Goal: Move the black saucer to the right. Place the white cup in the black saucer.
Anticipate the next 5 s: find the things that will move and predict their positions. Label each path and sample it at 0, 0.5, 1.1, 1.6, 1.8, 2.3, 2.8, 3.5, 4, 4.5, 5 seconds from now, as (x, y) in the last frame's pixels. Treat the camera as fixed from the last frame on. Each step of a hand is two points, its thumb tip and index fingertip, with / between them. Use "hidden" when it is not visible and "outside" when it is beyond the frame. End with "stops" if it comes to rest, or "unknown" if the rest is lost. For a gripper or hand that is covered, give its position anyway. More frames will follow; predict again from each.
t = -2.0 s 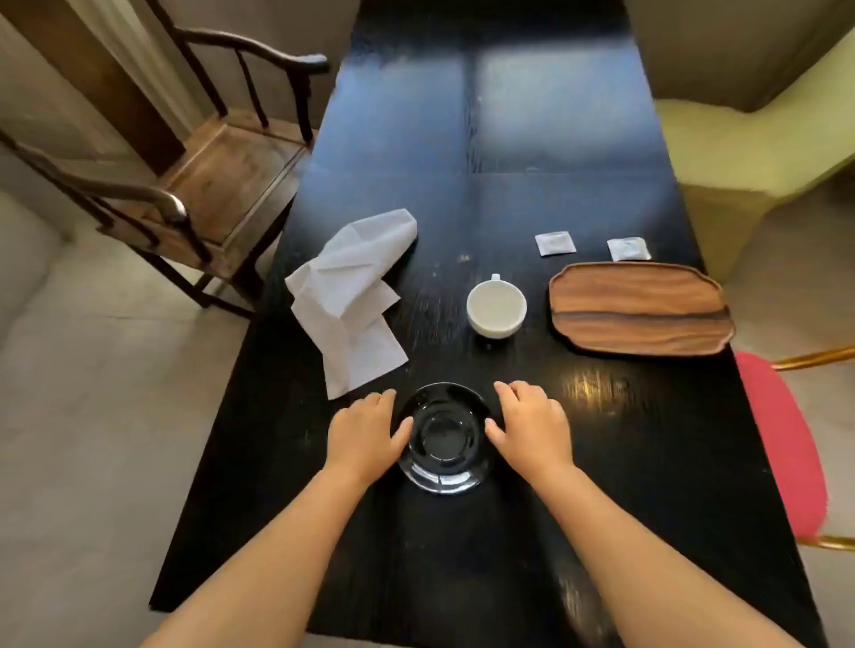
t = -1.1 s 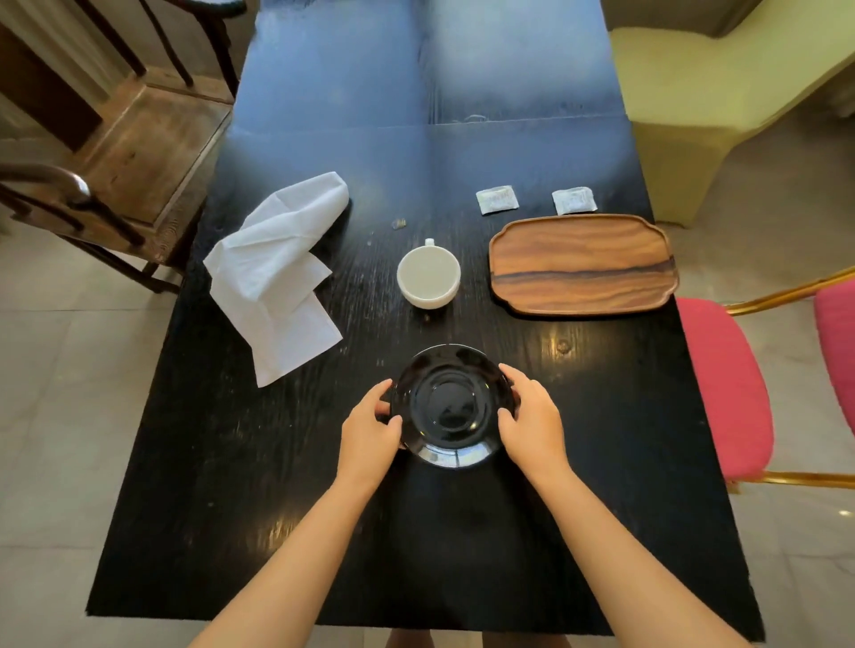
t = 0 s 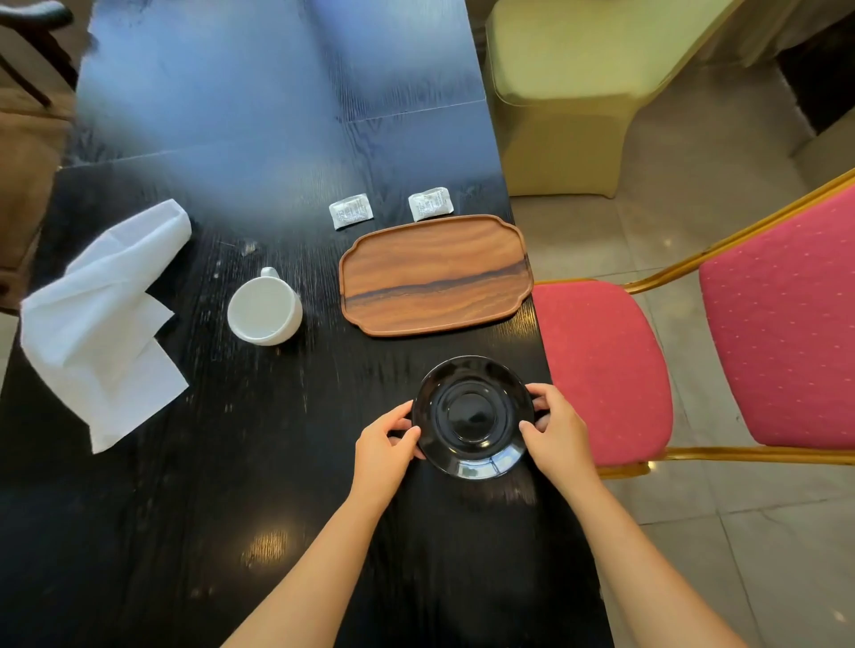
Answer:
white cup: (265, 310) (265, 310) (265, 310) (273, 316) (281, 323) (365, 325) (467, 402) (474, 417) (474, 415) (478, 408) (478, 408)
left hand: (414, 431)/(416, 398) (404, 422)/(397, 396) (268, 360)/(255, 333) (259, 351)/(246, 322) (246, 340)/(241, 320) (338, 345)/(329, 316) (443, 421)/(433, 386) (448, 438)/(435, 402) (447, 439)/(433, 404) (378, 417)/(374, 391) (109, 436)/(89, 402)
right hand: (526, 424)/(520, 392) (518, 405)/(527, 386) (323, 352)/(297, 310) (306, 340)/(304, 324) (311, 343)/(309, 328) (394, 340)/(396, 301) (497, 414)/(493, 387) (507, 423)/(503, 395) (504, 420)/(498, 395) (462, 388)/(460, 364) (153, 416)/(133, 352)

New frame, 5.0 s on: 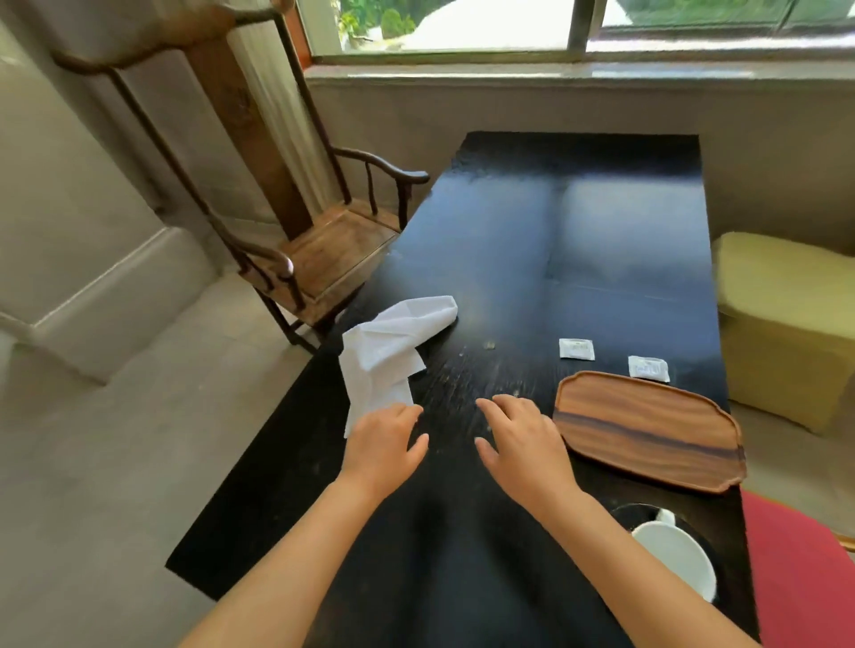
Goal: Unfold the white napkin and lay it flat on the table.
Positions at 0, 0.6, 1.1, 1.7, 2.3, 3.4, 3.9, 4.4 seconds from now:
white cloth napkin: (386, 355) (386, 355) (380, 360) (339, 354) (285, 413) (363, 351) (372, 429) (366, 472)
left hand: (430, 428)/(422, 403) (344, 425)/(343, 400) (349, 420)/(354, 424) (311, 389)/(319, 386) (211, 339)/(224, 343) (253, 360)/(262, 358) (258, 493)/(262, 496) (233, 553)/(238, 554)
right hand: (474, 429)/(477, 386) (367, 429)/(375, 400) (366, 452)/(370, 432) (325, 392)/(327, 392) (343, 347)/(343, 353) (438, 401)/(430, 396) (414, 577)/(408, 574) outside

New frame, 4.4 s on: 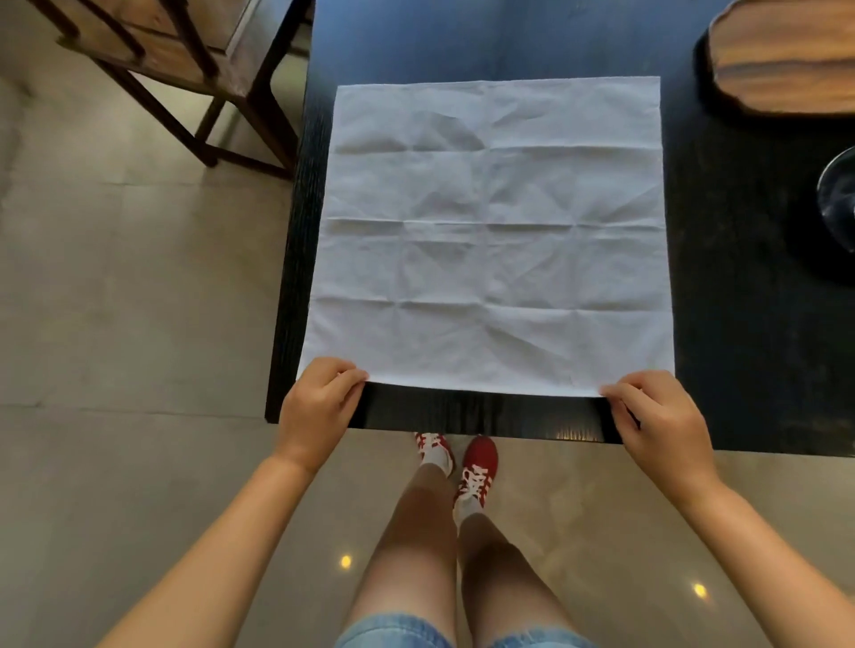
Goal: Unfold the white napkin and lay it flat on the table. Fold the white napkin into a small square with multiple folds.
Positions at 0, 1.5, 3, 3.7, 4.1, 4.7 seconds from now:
white cloth napkin: (488, 227) (490, 250) (490, 250) (490, 250) (490, 250) (491, 268)
left hand: (358, 377)/(359, 377) (474, 280)/(469, 227) (421, 161)/(417, 111) (426, 337)/(420, 294) (402, 426)/(400, 386) (380, 420)/(382, 423)
right hand: (620, 402)/(614, 396) (517, 295)/(533, 242) (589, 145)/(596, 103) (547, 320)/(552, 274) (568, 441)/(557, 395) (603, 463)/(583, 433)

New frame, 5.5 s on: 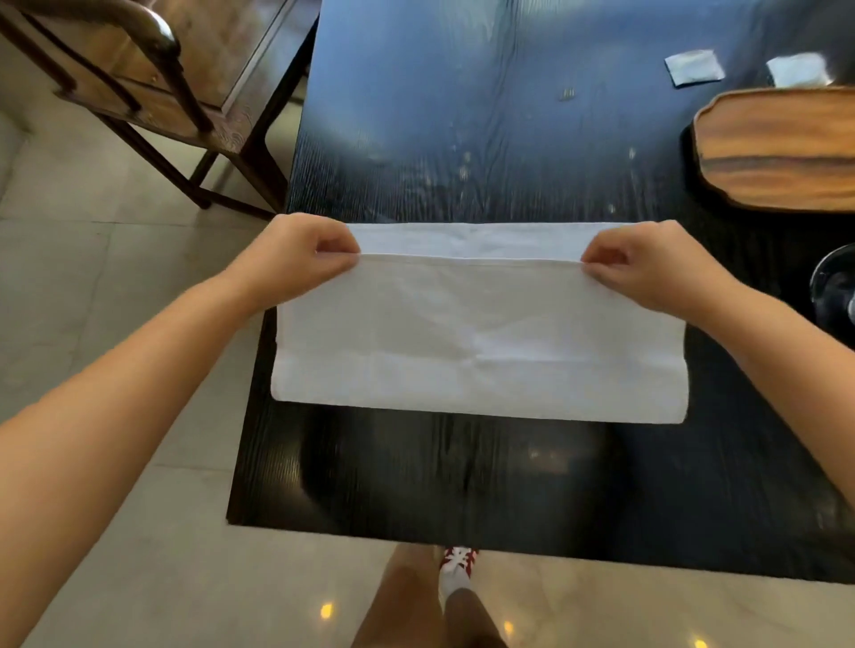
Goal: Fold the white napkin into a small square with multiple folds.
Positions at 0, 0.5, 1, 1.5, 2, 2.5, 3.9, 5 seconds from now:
white cloth napkin: (481, 327) (477, 319) (474, 311) (482, 405) (488, 404) stops
left hand: (353, 255)/(356, 254) (370, 238)/(371, 240) (369, 223)/(373, 219) (375, 305)/(378, 307) (479, 359)/(477, 315) (434, 359)/(430, 307) (400, 460)/(369, 385) (499, 509)/(480, 437)
right hand: (588, 266)/(583, 266) (568, 241)/(569, 246) (571, 218)/(566, 221) (588, 313)/(586, 320) (501, 353)/(502, 313) (585, 355)/(607, 307) (415, 454)/(426, 394) (667, 515)/(706, 477)

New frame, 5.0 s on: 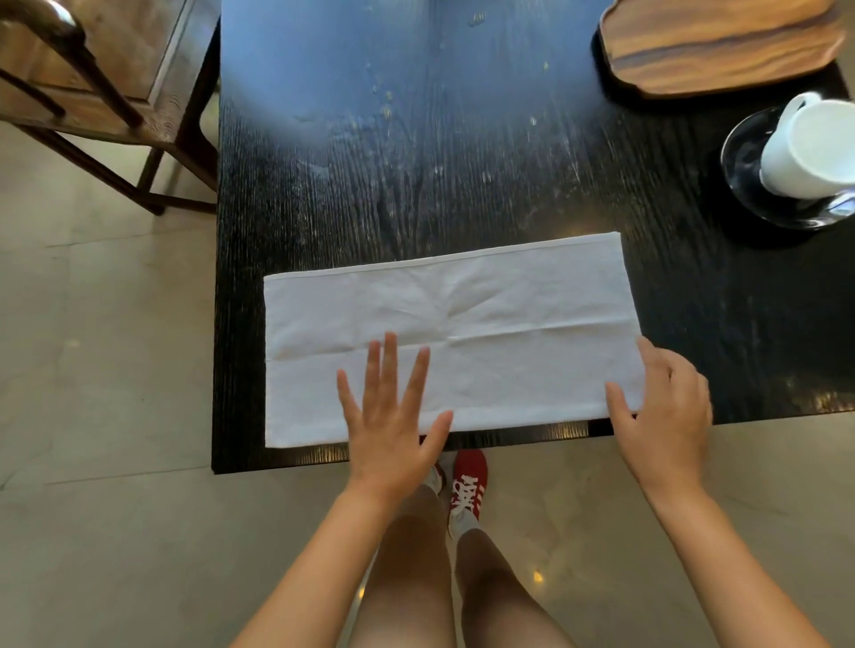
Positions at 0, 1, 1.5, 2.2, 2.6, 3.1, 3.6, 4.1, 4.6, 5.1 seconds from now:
white cloth napkin: (450, 338) (433, 340) (411, 341) (372, 354) (366, 354) (387, 364) (418, 361) stops
left hand: (459, 406)/(432, 346) (496, 331)/(497, 321) (401, 270)/(406, 267) (267, 312)/(266, 301) (258, 316)/(263, 311) (285, 317)/(289, 317) (358, 344)/(343, 294) (370, 351)/(346, 292) (366, 346)/(341, 292) (411, 435)/(407, 374)
right hand: (614, 387)/(643, 346) (577, 346)/(573, 348) (385, 356)/(390, 352) (269, 424)/(263, 410) (261, 437)/(266, 430) (312, 434)/(303, 423) (381, 358)/(373, 321) (469, 308)/(486, 256) (487, 414)/(486, 356) (485, 413)/(487, 356)

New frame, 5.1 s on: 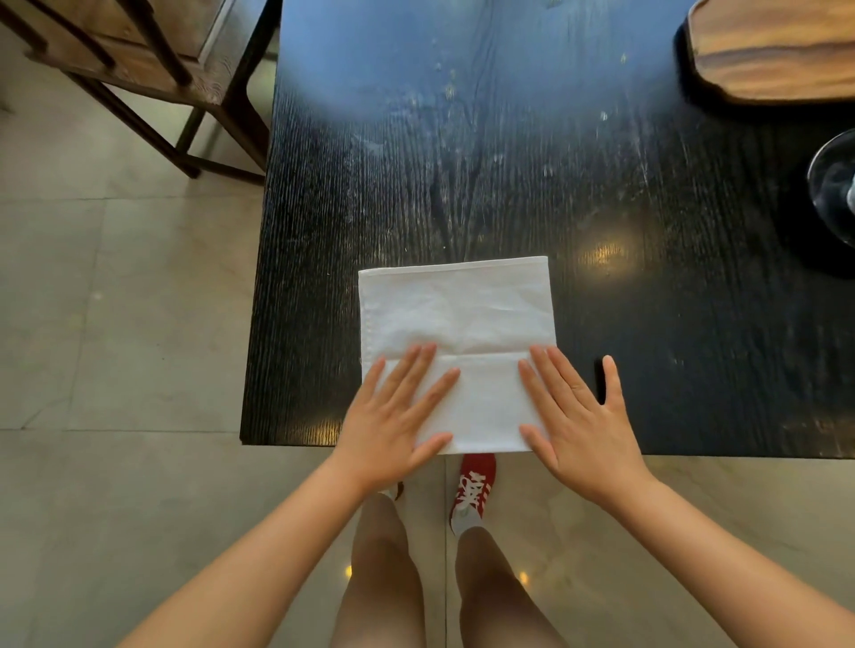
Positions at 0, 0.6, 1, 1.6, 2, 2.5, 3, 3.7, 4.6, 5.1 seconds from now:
white cloth napkin: (458, 354) (458, 354) (458, 372) (462, 343) (464, 337) (465, 337) (465, 337) (470, 361) (473, 356) (464, 308)
left hand: (444, 429)/(446, 367) (381, 447)/(392, 419) (378, 451)/(385, 437) (371, 318)/(375, 303) (372, 275)/(367, 256) (462, 337)/(461, 290) (420, 329)/(407, 275) (490, 368)/(501, 295) (424, 431)/(443, 380) (427, 346)/(425, 353)
right hand: (525, 416)/(531, 358) (541, 451)/(526, 407) (548, 453)/(543, 439) (569, 329)/(567, 321) (560, 295)/(564, 282) (487, 340)/(490, 293) (512, 340)/(520, 284) (516, 476)/(508, 425) (518, 446)/(513, 430) (510, 309)/(506, 295)

